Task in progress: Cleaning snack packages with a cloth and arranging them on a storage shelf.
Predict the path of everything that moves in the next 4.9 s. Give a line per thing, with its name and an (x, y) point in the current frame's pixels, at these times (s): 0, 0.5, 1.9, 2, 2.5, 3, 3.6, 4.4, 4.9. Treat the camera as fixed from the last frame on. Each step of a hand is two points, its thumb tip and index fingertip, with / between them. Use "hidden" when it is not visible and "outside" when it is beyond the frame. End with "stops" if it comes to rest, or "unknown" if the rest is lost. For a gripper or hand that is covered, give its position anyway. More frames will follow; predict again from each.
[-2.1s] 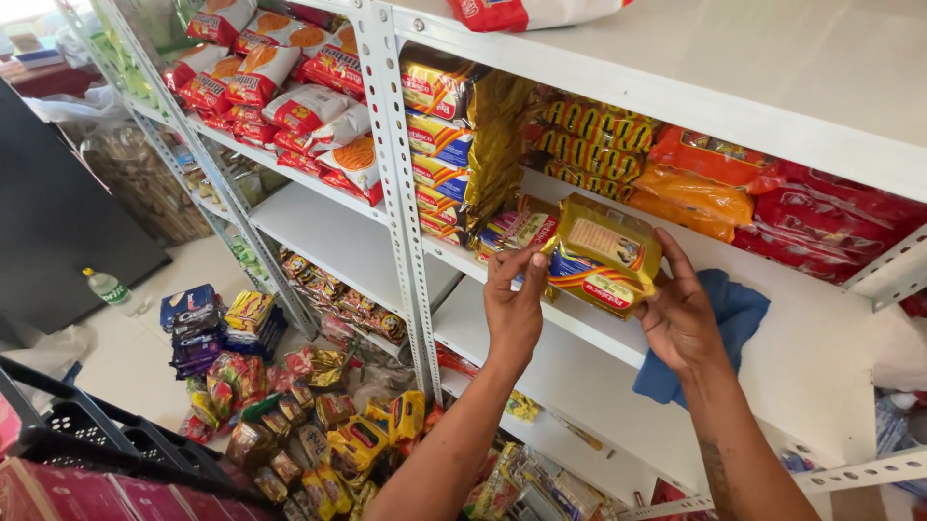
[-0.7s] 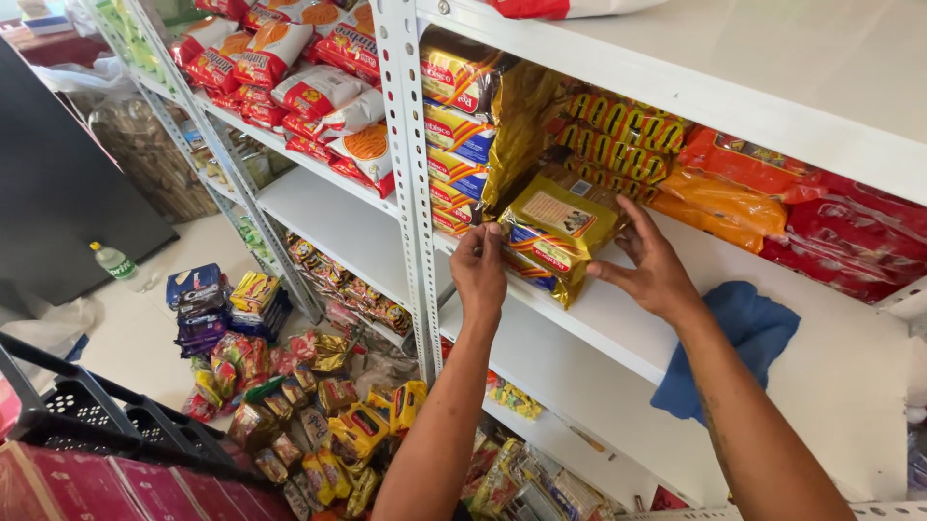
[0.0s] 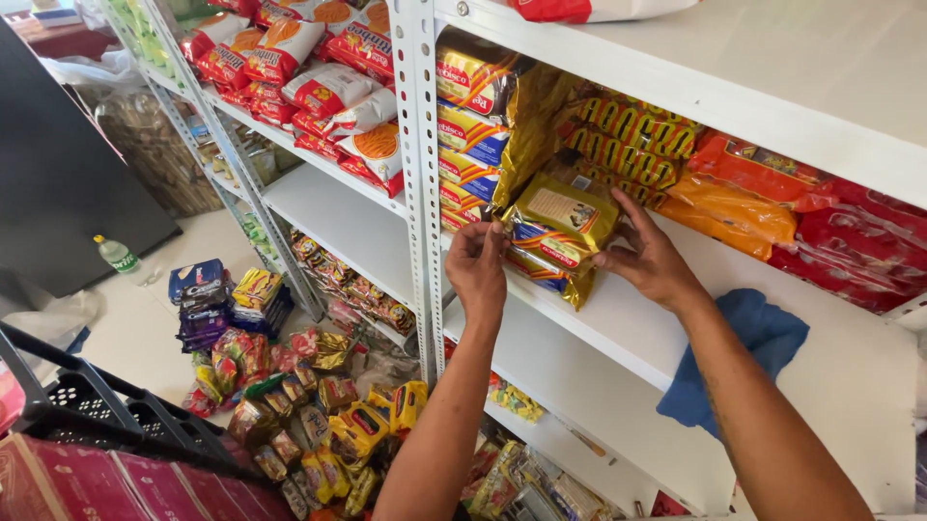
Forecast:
left hand: (495, 225)/(498, 228) (492, 229)/(491, 218) (495, 246)/(489, 236) (496, 247)/(490, 236) (502, 252)/(489, 239) (499, 254)/(487, 240) (507, 243)/(526, 206) (521, 287)/(523, 248) (527, 316)/(525, 275)
right hand: (595, 262)/(615, 192) (590, 262)/(611, 191) (591, 259)/(624, 191) (591, 257)/(617, 188) (585, 256)/(614, 192) (596, 255)/(619, 194) (574, 269)/(576, 222) (564, 220)/(561, 187) (590, 210)/(588, 175)

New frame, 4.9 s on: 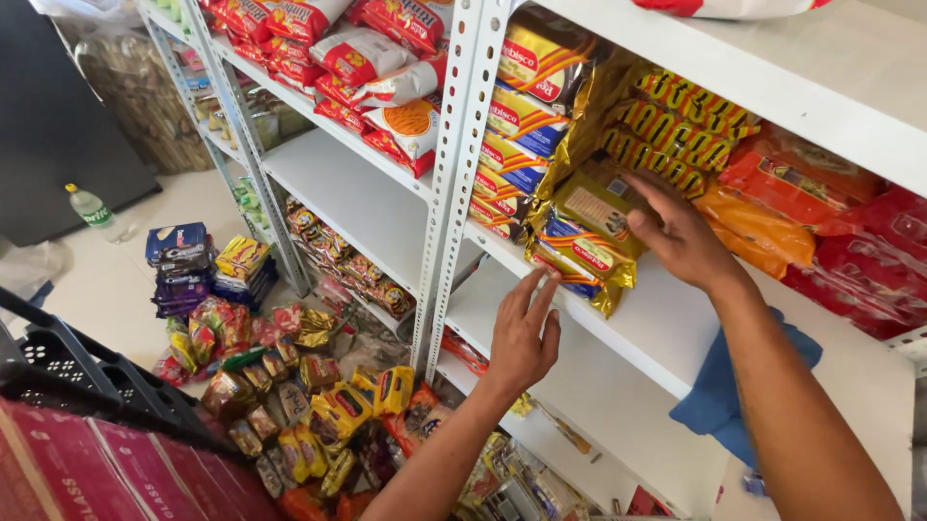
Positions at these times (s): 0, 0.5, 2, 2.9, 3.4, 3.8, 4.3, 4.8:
left hand: (552, 316)/(556, 275) (605, 298)/(529, 241) (580, 294)/(536, 244) (583, 308)/(548, 263) (584, 296)/(540, 248) (574, 285)/(531, 243) (576, 288)/(536, 251) (574, 313)/(566, 293)
right hand: (633, 214)/(629, 177) (604, 274)/(615, 202) (629, 244)/(628, 197) (609, 280)/(610, 213) (684, 208)/(668, 196) (657, 208)/(648, 204) (658, 207)/(645, 210) (617, 199)/(643, 152)

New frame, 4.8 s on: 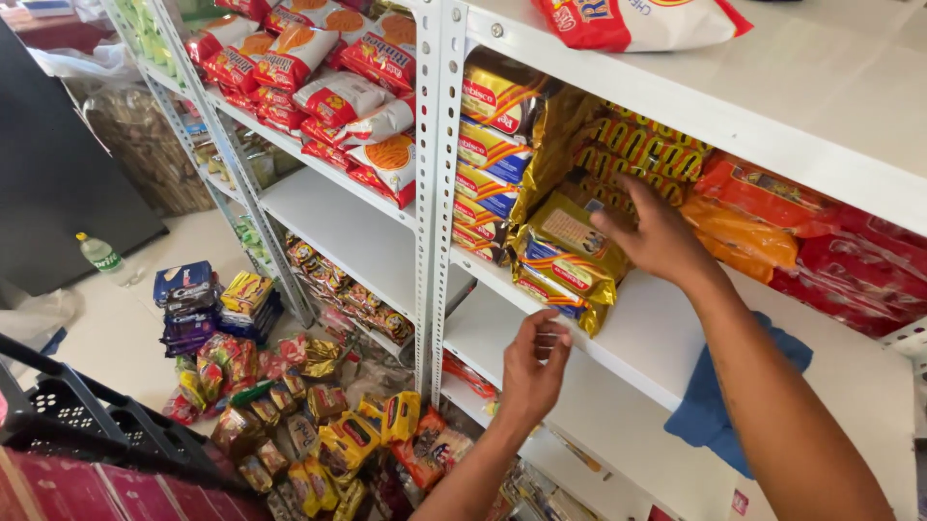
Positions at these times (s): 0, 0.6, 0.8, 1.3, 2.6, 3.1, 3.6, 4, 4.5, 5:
gold Rebisco cracker pack: (571, 252) (571, 249) (576, 247) (602, 249) (625, 349) (630, 290) (597, 254) (597, 262) stops
left hand: (564, 335)/(556, 316) (575, 306)/(559, 277) (576, 311)/(554, 272) (544, 281)/(576, 285) (578, 327)/(613, 323) (529, 274)/(522, 251) (542, 249)/(544, 235) (534, 251)/(539, 249) (529, 255)/(531, 253) (522, 246)/(523, 242)
right hand: (596, 224)/(618, 178) (603, 215)/(608, 215) (612, 222)/(615, 229) (636, 262)/(673, 230) (637, 414)/(670, 359) (640, 349)/(669, 306) (600, 321)/(636, 275) (595, 324)/(631, 276) (590, 324)/(624, 276) (598, 330)/(633, 283)

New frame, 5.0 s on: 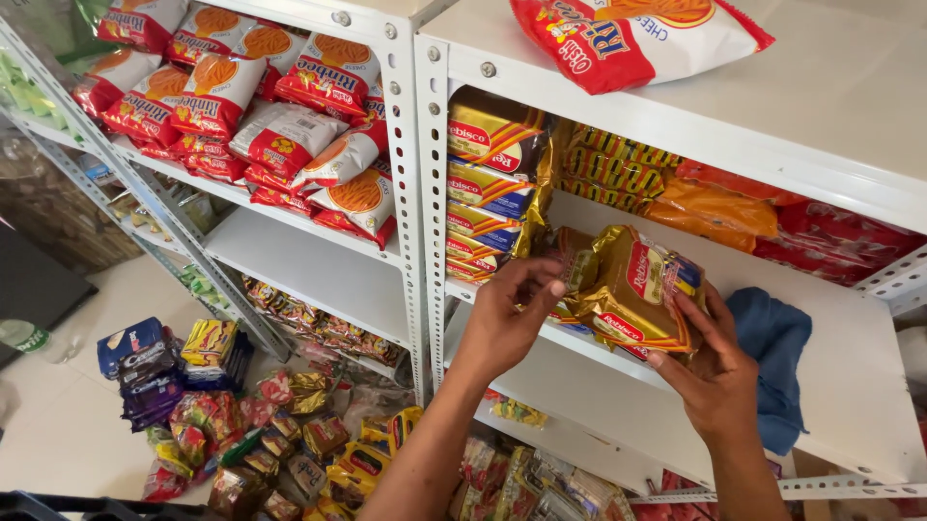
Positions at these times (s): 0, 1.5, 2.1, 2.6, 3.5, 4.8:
gold Rebisco cracker pack: (637, 291) (639, 296) (629, 299) (636, 290) (636, 287) (616, 284)
left hand: (558, 286)/(554, 278) (560, 309)/(572, 294) (553, 308)/(556, 302) (559, 302)/(551, 284) (560, 307)/(556, 293) (548, 308)/(544, 296)
right hand: (650, 354)/(676, 296) (656, 356)/(679, 296) (652, 360)/(669, 301) (658, 351)/(676, 292) (653, 348)/(674, 286) (638, 344)/(655, 283)

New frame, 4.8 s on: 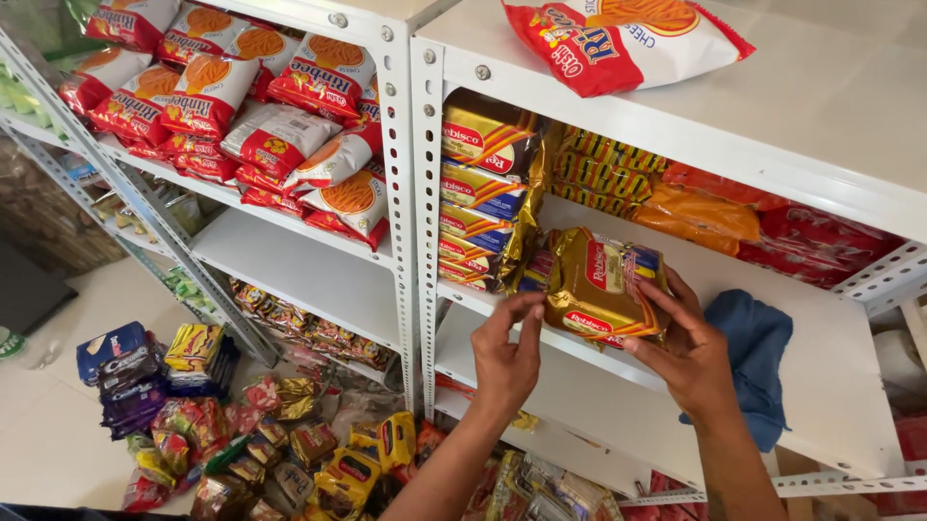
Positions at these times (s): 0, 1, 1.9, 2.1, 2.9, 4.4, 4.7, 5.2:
gold Rebisco cracker pack: (604, 287) (580, 260) (572, 258) (570, 255) stops
left hand: (539, 310)/(534, 298) (520, 290)/(509, 268) (520, 277)/(509, 265) (508, 281)/(499, 267) (504, 298)/(504, 289) (514, 296)/(508, 276) (515, 295)/(507, 273) (505, 311)/(500, 289)
right hand: (626, 344)/(642, 286) (587, 307)/(628, 241) (582, 309)/(613, 245) (580, 303)/(612, 241) (590, 329)/(622, 262) (585, 325)/(601, 270) (583, 327)/(605, 271) (602, 335)/(624, 280)

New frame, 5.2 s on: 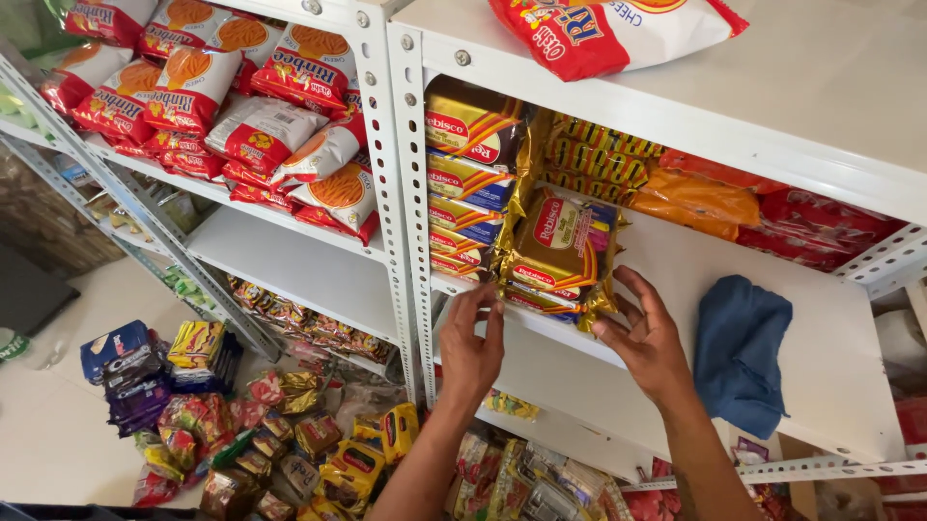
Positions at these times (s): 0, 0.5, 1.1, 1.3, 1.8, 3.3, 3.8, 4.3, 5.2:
gold Rebisco cracker pack: (562, 243) (561, 245) (561, 245) (561, 245) (561, 245) (561, 245) (561, 245) (550, 237) (550, 180)
left hand: (497, 305)/(492, 283) (525, 324)/(517, 295) (586, 370)/(577, 329) (586, 371)/(576, 325) (595, 380)/(577, 328) outside/(476, 500) unknown
right hand: (598, 328)/(620, 271) (578, 338)/(609, 272) (594, 312)/(606, 297) (596, 313)/(608, 303) (603, 318)/(614, 301) (649, 352)/(659, 310) (616, 347)/(650, 284) (579, 332)/(629, 256) outside

